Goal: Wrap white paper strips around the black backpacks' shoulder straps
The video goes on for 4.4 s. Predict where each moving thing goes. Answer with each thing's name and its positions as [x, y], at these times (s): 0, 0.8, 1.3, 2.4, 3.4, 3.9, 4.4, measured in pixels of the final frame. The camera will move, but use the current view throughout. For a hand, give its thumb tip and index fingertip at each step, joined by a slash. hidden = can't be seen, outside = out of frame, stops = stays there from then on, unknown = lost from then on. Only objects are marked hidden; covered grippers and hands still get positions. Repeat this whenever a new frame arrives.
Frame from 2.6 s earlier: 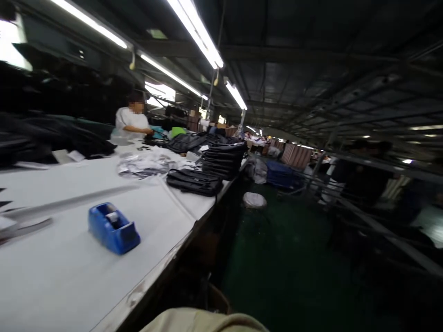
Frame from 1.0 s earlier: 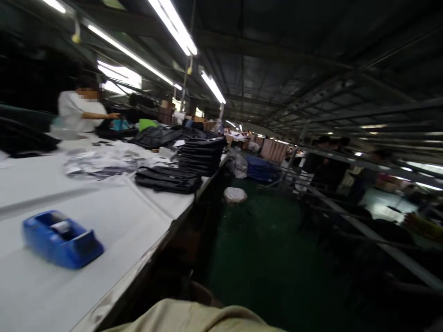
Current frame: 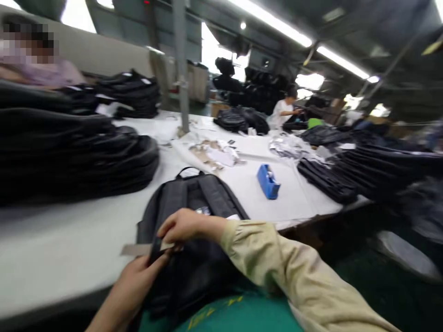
black backpack: [194, 244] [194, 243] [195, 243] [193, 244] [188, 252] [190, 251] [198, 240]
white paper strip with brown backing: [147, 249] [182, 241] [183, 246] [156, 252] [162, 260] [162, 260] [155, 257]
left hand: [171, 255]/[170, 258] [164, 255]/[167, 259] [168, 258]/[168, 268] [157, 255]/[162, 259] [151, 253]/[161, 250] [149, 256]/[154, 270] [155, 254]/[160, 261]
right hand: [160, 247]/[156, 243] [196, 225]/[192, 225] [186, 238]/[178, 236] [174, 237]/[185, 247] [133, 265]/[137, 264] [141, 266]/[150, 260] [156, 263]/[153, 255]

